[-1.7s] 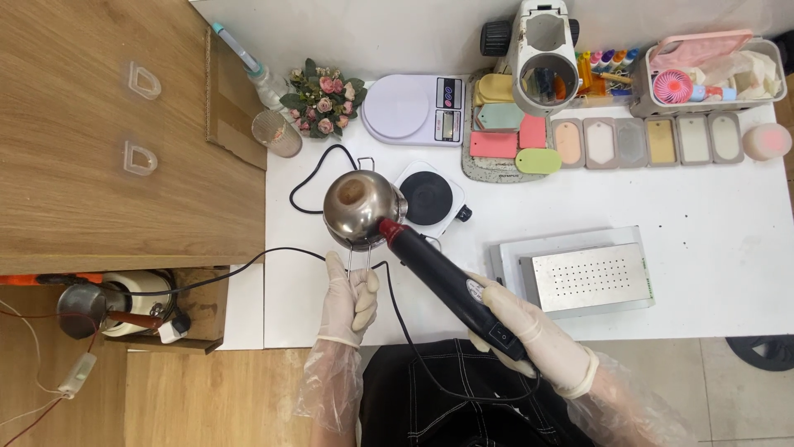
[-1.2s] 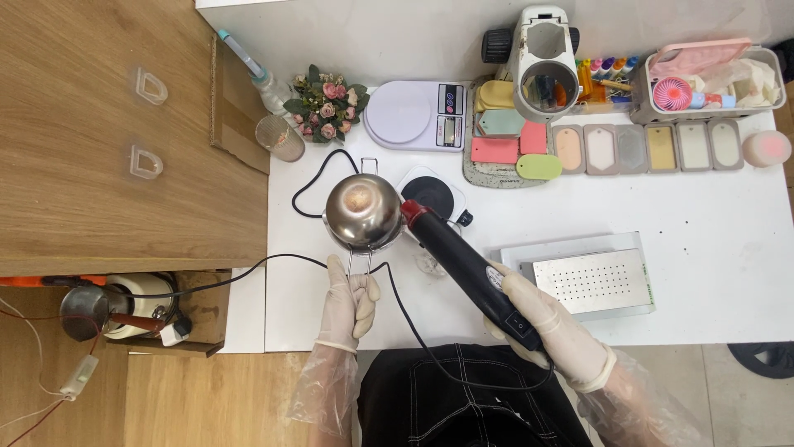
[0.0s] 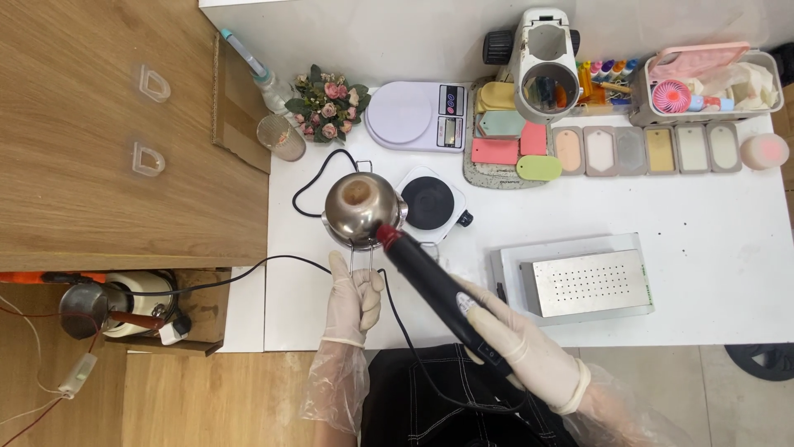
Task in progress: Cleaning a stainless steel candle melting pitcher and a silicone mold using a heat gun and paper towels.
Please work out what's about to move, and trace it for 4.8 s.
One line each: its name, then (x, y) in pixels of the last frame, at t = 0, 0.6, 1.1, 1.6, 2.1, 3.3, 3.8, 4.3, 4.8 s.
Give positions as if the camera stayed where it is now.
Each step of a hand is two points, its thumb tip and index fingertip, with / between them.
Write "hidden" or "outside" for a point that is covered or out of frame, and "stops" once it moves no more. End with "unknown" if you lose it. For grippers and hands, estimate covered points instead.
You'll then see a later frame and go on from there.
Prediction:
stainless steel melting pitcher: (362, 210) (359, 211) (349, 219) (306, 246) (296, 242) (353, 221) (362, 225) (369, 226) (359, 217)
black heat gun with red nozzle: (442, 296) (437, 302) (449, 305) (369, 343) (360, 316) (339, 304) stops
crumpled paper towel: (429, 253) (429, 253) (429, 253) (429, 253) (429, 253) (434, 261) (383, 252) (386, 248) (389, 242)
left hand: (330, 253)/(375, 287) (333, 252)/(377, 285) (318, 260)/(364, 296) (284, 288)/(329, 321) (271, 284)/(314, 319) (322, 256)/(365, 295) (333, 256)/(376, 299) stops
right hand: (469, 312)/(448, 281) (461, 315)/(448, 290) (485, 340)/(470, 285) (417, 377)/(412, 312) (416, 290)/(385, 296) (422, 260)/(443, 255) (376, 262)/(383, 254) (382, 255)/(392, 242) (381, 253)/(393, 237)

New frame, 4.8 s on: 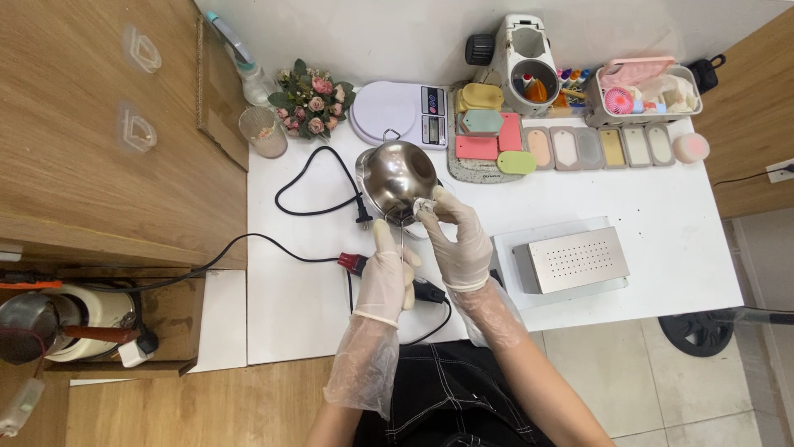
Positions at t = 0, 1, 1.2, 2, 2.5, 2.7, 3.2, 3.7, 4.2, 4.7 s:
stainless steel melting pitcher: (397, 179) (423, 164) (424, 156) (440, 187) (429, 175) (430, 165) (423, 170) (428, 161) (408, 164) (416, 161)
crumpled paper towel: (422, 207) (446, 177) (412, 184) (435, 218) (420, 213) (423, 206) (459, 180) (422, 191) (476, 213) (520, 228)
left hand: (376, 220)/(414, 266) (399, 217)/(434, 261) (402, 216)/(424, 265) (414, 229)/(434, 272) (411, 219)/(435, 263) (408, 216)/(432, 259) (402, 221)/(431, 262) (409, 213)/(436, 263) (387, 213)/(418, 254) (391, 212)/(422, 256)
right hand: (422, 213)/(439, 192) (449, 180)/(457, 164) (414, 195)/(412, 176) (448, 230)/(434, 213) (421, 222)/(425, 210) (420, 212)/(432, 207) (471, 177)/(479, 181) (423, 199)/(425, 190) (498, 205)/(485, 201) (565, 216)/(528, 208)

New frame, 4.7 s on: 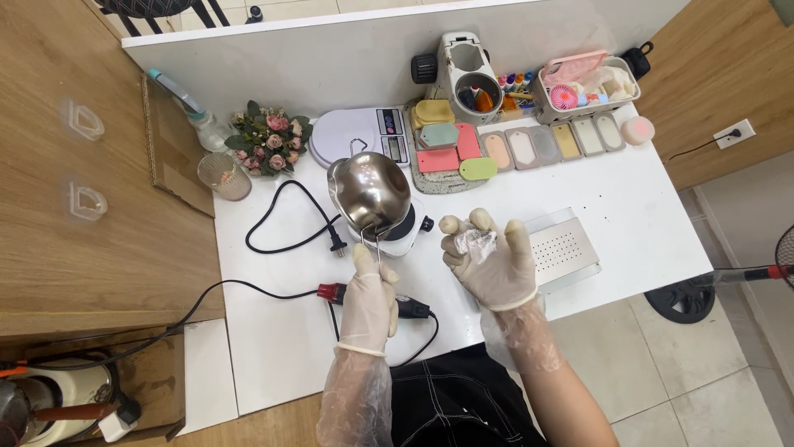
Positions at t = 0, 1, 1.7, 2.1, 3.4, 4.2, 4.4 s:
stainless steel melting pitcher: (371, 191) (380, 199) (385, 199) (378, 201) (396, 210) (393, 191) (385, 196)
crumpled paper towel: (475, 243) (447, 214) (429, 183) (411, 199) (383, 245) (375, 233) (373, 239)
left hand: (354, 244)/(392, 281) (363, 250)/(397, 288) (367, 250)/(400, 290) (365, 255)/(399, 293) (377, 264)/(403, 307) (368, 248)/(402, 288) (362, 249)/(396, 292)
right hand: (514, 226)/(479, 223) (449, 227)/(456, 184) (432, 205)/(441, 186) (408, 217)/(425, 185) (410, 249)/(374, 244) (412, 240)/(378, 231) (404, 249)/(372, 237)

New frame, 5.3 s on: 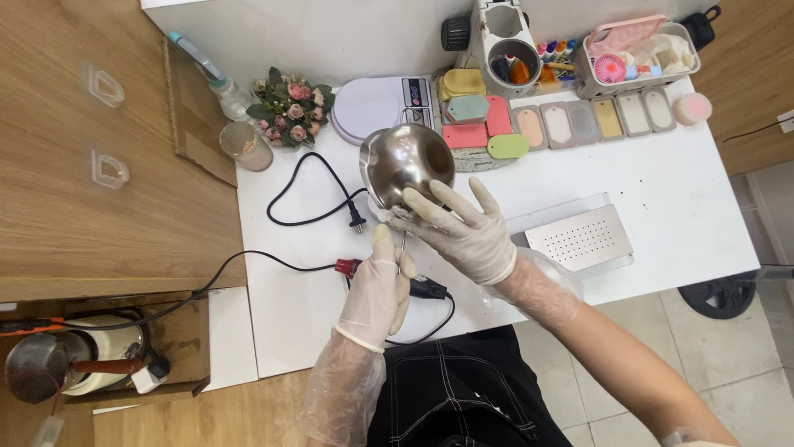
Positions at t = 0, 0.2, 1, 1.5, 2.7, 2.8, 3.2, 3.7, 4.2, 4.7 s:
stainless steel melting pitcher: (408, 165) (412, 168) (417, 169) (410, 185) (391, 186) (382, 187) (411, 198) (392, 198) (388, 203) (436, 171)
crumpled paper towel: (395, 217) (406, 223) (396, 209) (390, 226) (371, 223) (366, 225) (390, 230) (377, 229) (415, 204) (441, 200)
left hand: (375, 226)/(408, 276) (377, 228)/(411, 276) (383, 232)/(414, 281) (393, 245)/(415, 292) (376, 241)/(400, 289) (372, 242)/(398, 285) (390, 248)/(407, 295) (376, 249)/(398, 296) (373, 254)/(393, 294) (426, 268)/(419, 244)
right hand: (418, 223)/(390, 214) (432, 233)/(420, 214) (412, 233)/(405, 202) (419, 250)/(391, 225) (395, 236)/(371, 224) (395, 237)/(371, 222) (410, 246)/(394, 228) (410, 242)/(379, 229) (424, 218)/(418, 207) (443, 207)/(444, 198)

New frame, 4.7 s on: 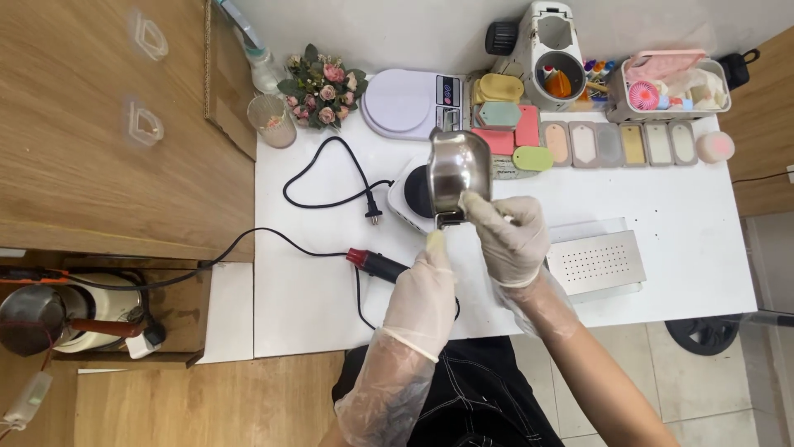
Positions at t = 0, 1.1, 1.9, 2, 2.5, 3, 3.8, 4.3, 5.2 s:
stainless steel melting pitcher: (460, 173) (460, 144) (430, 151) (435, 153) (420, 167) (434, 174) (436, 179) (436, 171) (432, 163)
crumpled paper towel: (465, 202) (470, 213) (455, 206) (477, 193) (409, 219) (422, 223) (421, 225) (422, 219) (504, 213)
left hand: (439, 268)/(434, 244) (466, 255)/(434, 256) (434, 235)/(419, 257) (416, 233)/(418, 262) (390, 232)/(417, 273) (400, 236)/(428, 281) (399, 236)/(425, 284) (396, 226)/(419, 277) (399, 219)/(429, 261)
right hand: (465, 209)/(470, 200) (465, 212)/(474, 209) (455, 214)/(459, 207) (469, 206)/(476, 195) (422, 234)/(416, 218) (436, 243)/(428, 222) (456, 246)/(429, 222) (452, 233)/(428, 210) (505, 210)/(509, 192)

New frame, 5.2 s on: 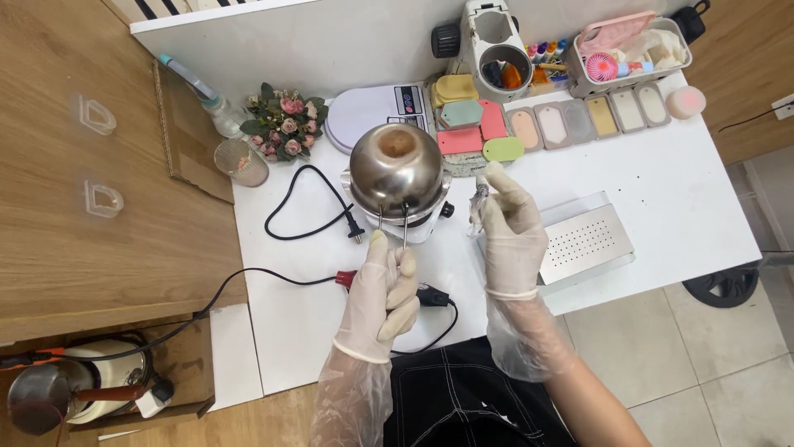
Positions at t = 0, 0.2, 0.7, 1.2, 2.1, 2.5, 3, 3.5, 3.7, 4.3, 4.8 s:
stainless steel melting pitcher: (396, 170) (401, 166) (401, 172) (391, 176) (392, 177) (390, 188) (400, 198) (403, 209) (425, 210) (401, 177) (395, 190)
crumpled paper towel: (479, 206) (451, 207) (410, 223) (422, 220) (450, 179) (453, 188) (495, 164) (513, 143) (494, 110) (533, 172) (568, 205)
left hand: (372, 230)/(409, 268) (378, 229)/(413, 267) (375, 237)/(408, 280) (371, 244)/(406, 285) (370, 252)/(400, 301) (364, 255)/(387, 302) (369, 256)/(378, 324) (368, 256)/(379, 316) (383, 254)/(389, 319) (391, 244)/(406, 281) (403, 246)/(389, 259)
right hand: (479, 203)/(481, 184) (460, 209)/(454, 190) (424, 234)/(419, 218) (424, 234)/(419, 219) (453, 196)/(450, 177) (462, 216)/(453, 191) (500, 197)/(501, 166) (516, 169)/(513, 138) (503, 135)/(487, 118) (553, 181)/(514, 168) (580, 225)/(554, 200)

